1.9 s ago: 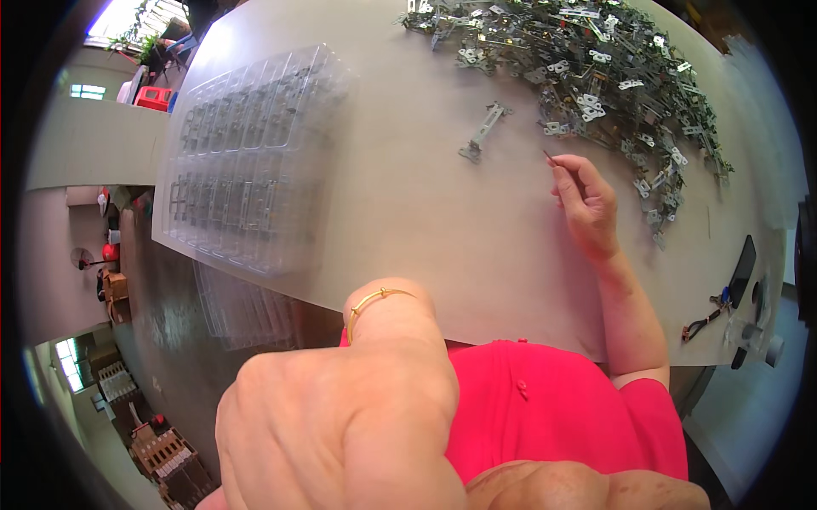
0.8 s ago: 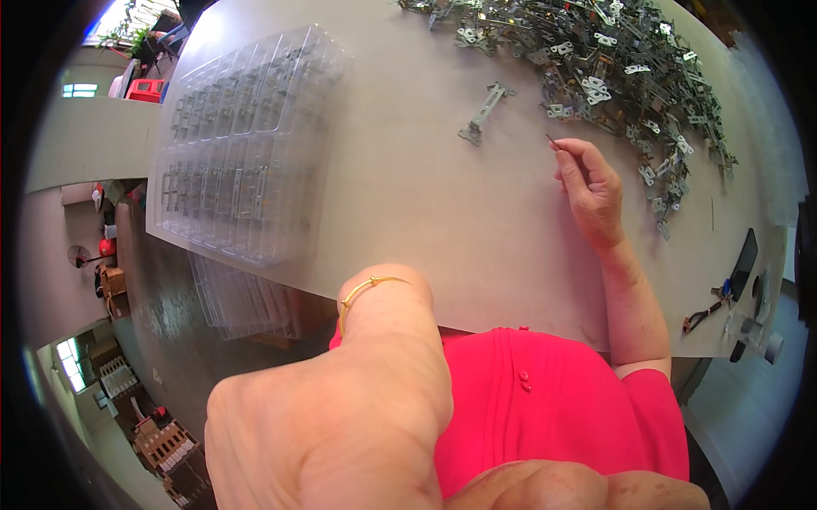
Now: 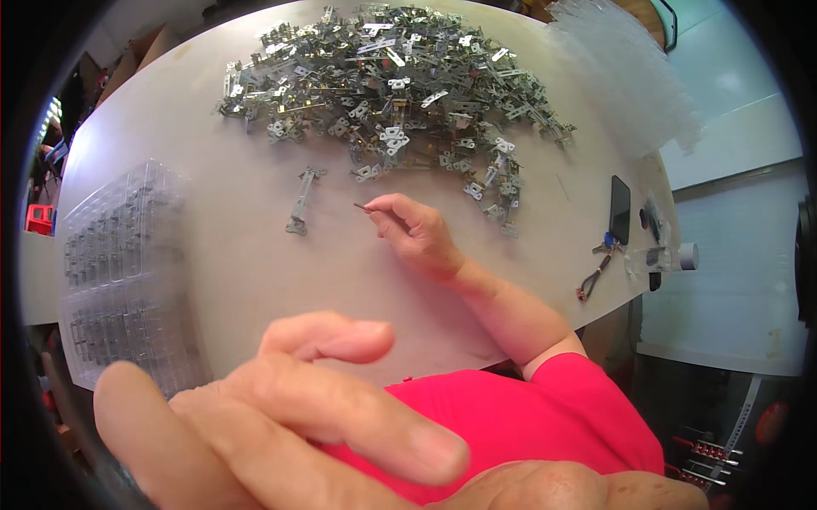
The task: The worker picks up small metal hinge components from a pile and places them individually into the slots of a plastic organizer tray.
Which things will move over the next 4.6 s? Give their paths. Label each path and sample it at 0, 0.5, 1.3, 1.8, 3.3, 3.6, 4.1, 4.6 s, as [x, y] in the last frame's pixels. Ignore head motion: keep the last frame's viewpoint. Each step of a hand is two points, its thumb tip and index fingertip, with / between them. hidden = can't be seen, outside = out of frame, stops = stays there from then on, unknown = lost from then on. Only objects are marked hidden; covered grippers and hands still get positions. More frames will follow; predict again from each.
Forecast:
left hand: outside/[394, 506] outside [436, 373]/[470, 394] [401, 421]/[448, 449] [498, 399]/[536, 361] [480, 417]/[505, 374] [479, 446]/[483, 398] [487, 371]/[519, 346]

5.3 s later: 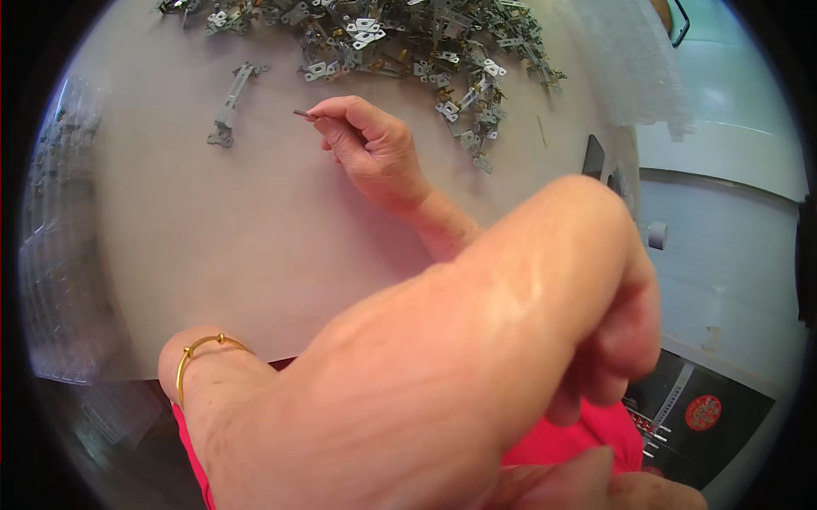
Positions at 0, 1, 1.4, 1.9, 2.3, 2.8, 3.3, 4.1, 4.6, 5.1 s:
thin metal pin tool: [304, 115] [294, 123] [295, 122] [293, 121] [281, 134] [301, 110] [339, 99] [361, 79] [361, 80] [350, 87]
clear plastic organizer tray: [116, 420] [116, 420] [116, 420] [116, 420] [116, 420] [116, 420] [116, 420] [106, 394] [105, 394] [126, 452]
left hand: [577, 335]/[561, 281] [565, 499]/[383, 507] [581, 479]/outside [348, 481]/[329, 478] [437, 470]/[532, 440] [230, 83]/[201, 90] [262, 135]/[245, 124] [126, 394]/[122, 401] [128, 402]/[123, 401] [154, 468]/[153, 467]
right hand: [322, 126]/[315, 117] [312, 134]/[309, 125] [312, 137]/[310, 127] [312, 135]/[306, 127] [305, 139]/[298, 130] [316, 126]/[309, 116] [352, 108]/[340, 98] [369, 90]/[358, 81] [369, 90]/[359, 80] [360, 97]/[350, 87]

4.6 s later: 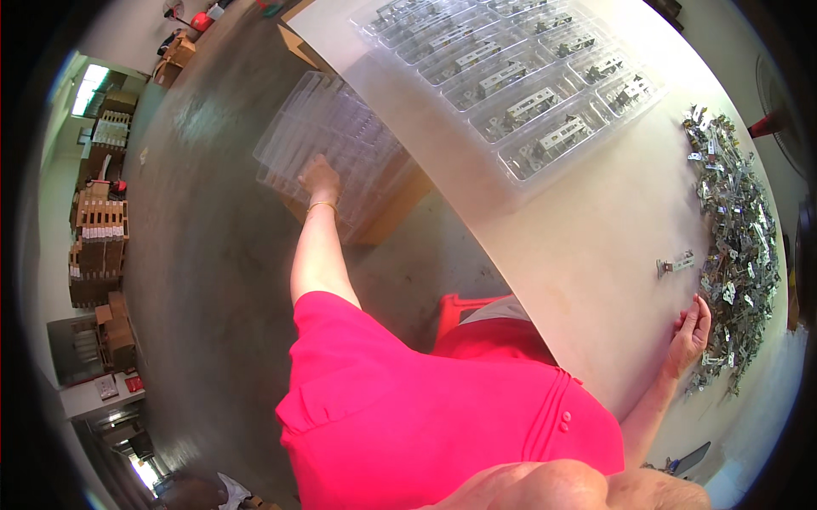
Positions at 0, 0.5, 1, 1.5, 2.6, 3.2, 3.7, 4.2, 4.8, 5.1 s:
thin metal pin tool: [697, 296] [692, 293] [682, 291] stops
clear plastic organizer tray: [325, 138] [275, 166] [273, 40] [518, 32] [509, 43] [505, 42] [500, 41] [499, 40] [470, 39] [468, 32]
left hand: [326, 168]/[322, 161] [266, 203]/[265, 202] [252, 112]/[249, 109] [472, 40]/[465, 38] [470, 66]/[462, 63] [467, 66]/[460, 60] [464, 66]/[457, 61] [472, 64]/[462, 54] [355, 18]/[357, 34] [366, 29]/[373, 36]
right hand: [694, 305]/[696, 295] [690, 303]/[692, 293] [679, 303]/[681, 293] [676, 306]/[677, 299] stops

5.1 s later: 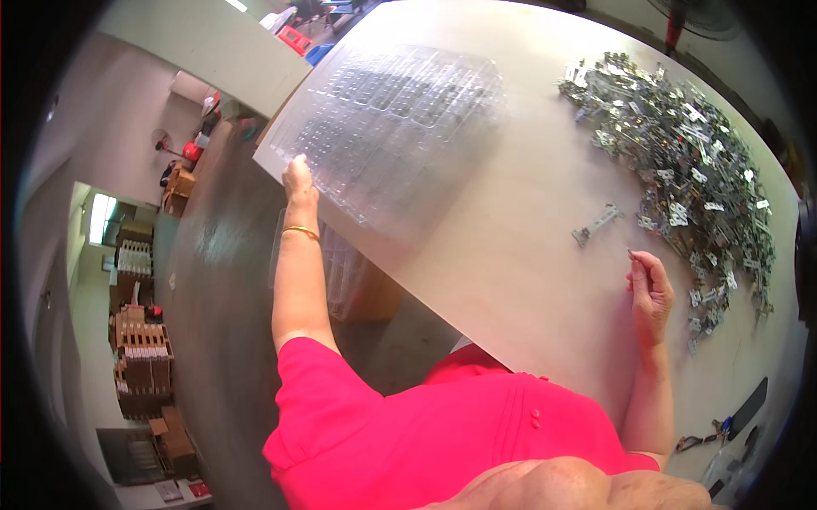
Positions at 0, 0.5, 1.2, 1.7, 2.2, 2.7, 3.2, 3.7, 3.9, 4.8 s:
thin metal pin tool: [631, 252] [626, 254] [624, 255] [634, 249] [638, 249] [648, 249] [645, 250] [644, 254] [634, 267] [575, 335]
grey metal hinge: [596, 224] [596, 224] [596, 224] [596, 224] [599, 215] [345, 103] [290, 115] [298, 129] hidden hidden
left hand: [297, 154]/[306, 155] [297, 163]/[301, 163] [296, 162]/[300, 163] [451, 194]/[460, 175] [586, 229]/[586, 223] [342, 130]/[338, 124] [288, 121]/[285, 120] [295, 128]/[293, 125] [290, 119]/[289, 116] [660, 277]/[669, 276]
right hand: [635, 264]/[631, 256] [630, 265]/[628, 256] [627, 266]/[626, 259] [634, 260]/[632, 253] [641, 259]/[637, 251] [649, 261]/[646, 254] [647, 260]/[645, 252] [646, 263]/[644, 256] [643, 265]/[640, 259] [586, 338]/[584, 333]

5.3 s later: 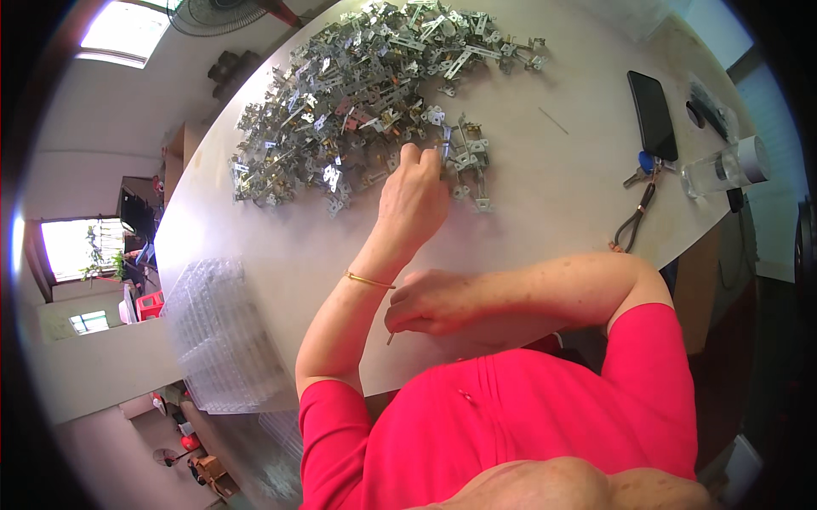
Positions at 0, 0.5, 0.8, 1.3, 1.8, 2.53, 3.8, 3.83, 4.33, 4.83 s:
thin metal pin tool: [391, 337] [391, 339] [396, 338] [398, 325] [391, 316] [344, 239] [331, 255] [331, 255] [327, 244] [331, 250]
grey metal hinge: [447, 143] [415, 195] [359, 250] [338, 257] [321, 278] [313, 263] [312, 273] [312, 274] [320, 277] [302, 280]
metal hinge with brass piece: hidden [435, 225] [388, 262] [388, 267] [376, 261] [422, 202] stops
left hand: [439, 183]/[433, 163] [422, 212]/[415, 196] [380, 262]/[372, 246] [357, 268]/[358, 257] [336, 290]/[339, 283] [322, 253]/[327, 252] [330, 265]/[328, 264] [330, 266]/[328, 264] [338, 269]/[339, 265] [309, 265]/[323, 265]
right hand: [401, 329]/[399, 331] [403, 331]/[400, 332] [411, 329]/[404, 330] [415, 314]/[400, 318] [406, 300]/[395, 302] [356, 245]/[352, 240] [343, 260]/[335, 253] [344, 261]/[336, 254] [331, 252]/[327, 247] [340, 256]/[335, 252]

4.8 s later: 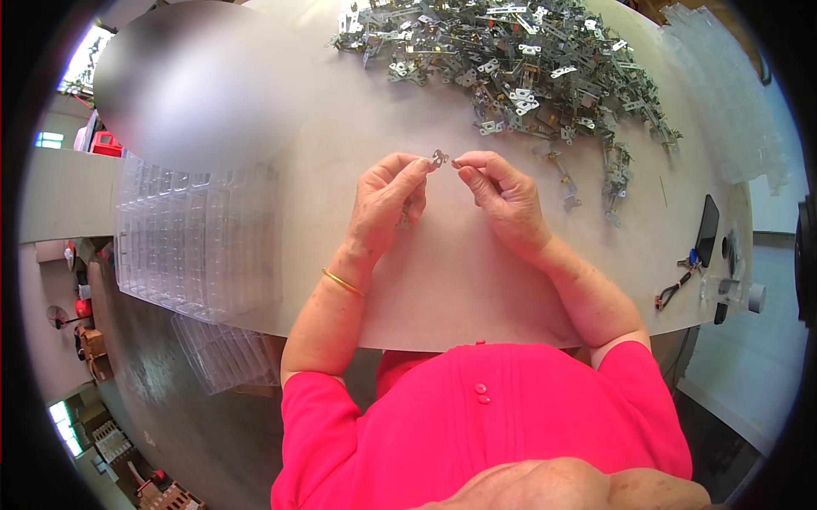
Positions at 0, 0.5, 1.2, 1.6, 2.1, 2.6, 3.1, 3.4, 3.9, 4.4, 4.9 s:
thin metal pin tool: [454, 162] [456, 159] [475, 151] [477, 150] [480, 149] [491, 161] [483, 160] [477, 159] [467, 157] [456, 175] [491, 142]
grey metal hinge: [426, 172] [437, 164] [456, 155] [457, 156] [463, 157] [478, 162] [451, 168] [432, 173] [429, 182] [437, 189] [445, 160]
left hand: [421, 162]/[431, 171] [429, 162]/[438, 167] [448, 157]/[450, 164] [453, 159]/[454, 164] [464, 167]/[462, 169] [471, 175]/[464, 178] [482, 198]/[477, 198] [430, 162]/[437, 172] [426, 165]/[435, 176] [439, 172]/[445, 186] [413, 158]/[437, 143]
right hand: [463, 174]/[458, 167] [465, 171]/[458, 161] [486, 157]/[475, 152] [487, 156]/[477, 151] [488, 159]/[476, 146] [498, 151]/[482, 150] [505, 153]/[497, 153] [492, 147]/[483, 145] [477, 168]/[465, 163] [468, 187]/[461, 177] [500, 151]/[490, 145]

